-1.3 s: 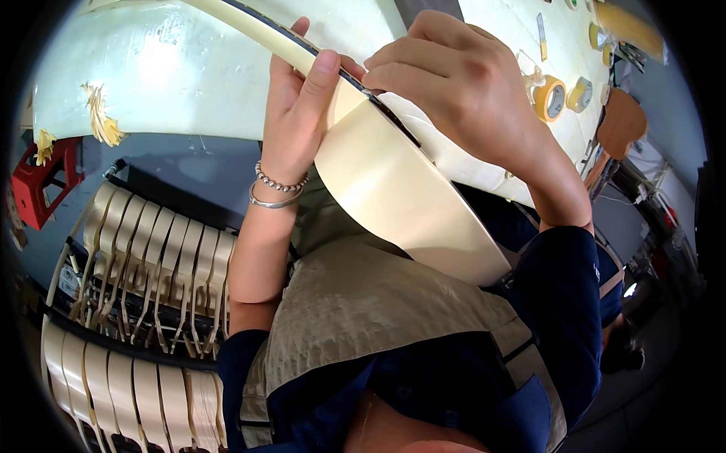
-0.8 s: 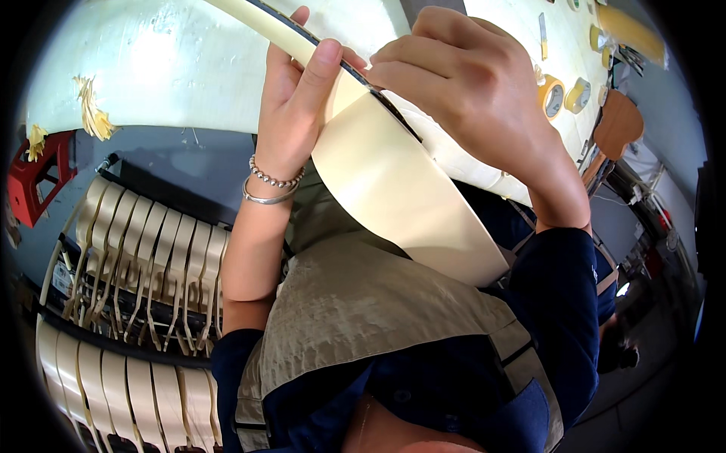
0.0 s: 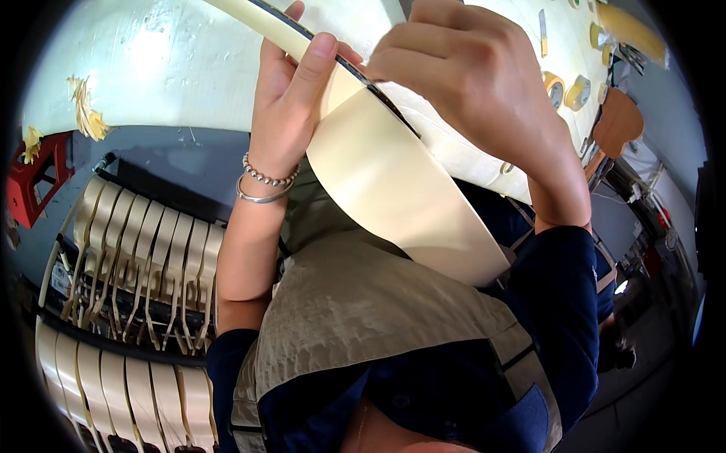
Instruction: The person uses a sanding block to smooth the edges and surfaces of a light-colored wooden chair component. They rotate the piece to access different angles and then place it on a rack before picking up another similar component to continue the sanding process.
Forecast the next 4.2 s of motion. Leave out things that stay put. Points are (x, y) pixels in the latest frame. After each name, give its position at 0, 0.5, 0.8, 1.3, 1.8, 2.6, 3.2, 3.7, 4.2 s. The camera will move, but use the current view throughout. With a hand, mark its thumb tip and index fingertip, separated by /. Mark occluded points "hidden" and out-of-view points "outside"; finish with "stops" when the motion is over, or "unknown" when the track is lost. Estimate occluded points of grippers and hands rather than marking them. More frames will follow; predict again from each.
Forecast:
light wooden ukulele: (370, 156) (371, 155) (373, 155) (375, 142) (377, 129) (373, 136) (369, 136) (372, 139) (372, 150)
yellow-handled scraper knife: (377, 85) (380, 87) (383, 88) outside hidden outside outside (429, 34) outside
left hand: (312, 37)/(306, 10) (312, 37)/(310, 11) (322, 34)/(310, 8) (365, 70)/(303, 12) (336, 61)/(325, 26) (297, 48)/(342, 45) (264, 39)/(332, 21) (259, 36)/(305, 12) (365, 75)/(301, 12)
right hand: (404, 73)/(415, 67) (410, 81)/(415, 70) (408, 70)/(399, 65) outside outside outside (360, 24)/(345, 17) (391, 59)/(381, 53) (504, 4)/(519, 1)

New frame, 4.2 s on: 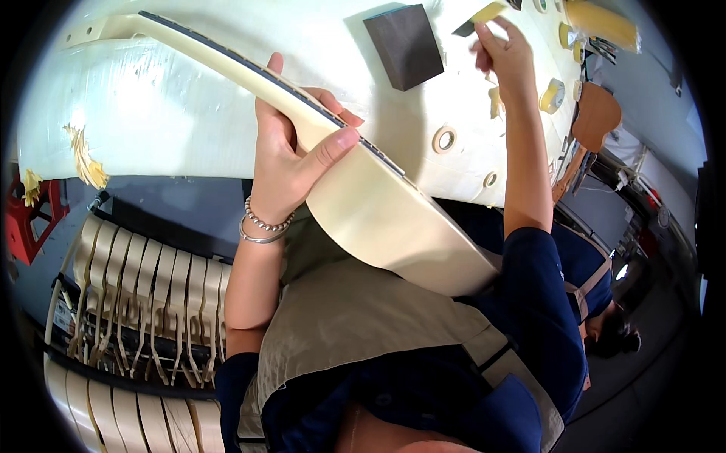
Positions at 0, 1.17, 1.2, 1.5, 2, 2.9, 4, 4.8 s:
light wooden ukulele: (357, 190) (354, 181) (354, 179) (355, 182) (357, 173) (449, 177) hidden hidden
yellow-handled scraper knife: (481, 18) (464, 18) stops
dark sanding block with blue end: (404, 46) (393, 113) (381, 104) (365, 93) (216, 13) outside (418, 121) (389, 92)
left hand: (345, 124)/(282, 62) (256, 90)/(288, 59) (254, 89)/(284, 58) (262, 92)/(294, 61) (283, 99)/(313, 73) unknown
right hand: (470, 28)/(485, 20) (374, 122)/(372, 70) (365, 113)/(364, 61) (344, 90)/(343, 43) outside unknown

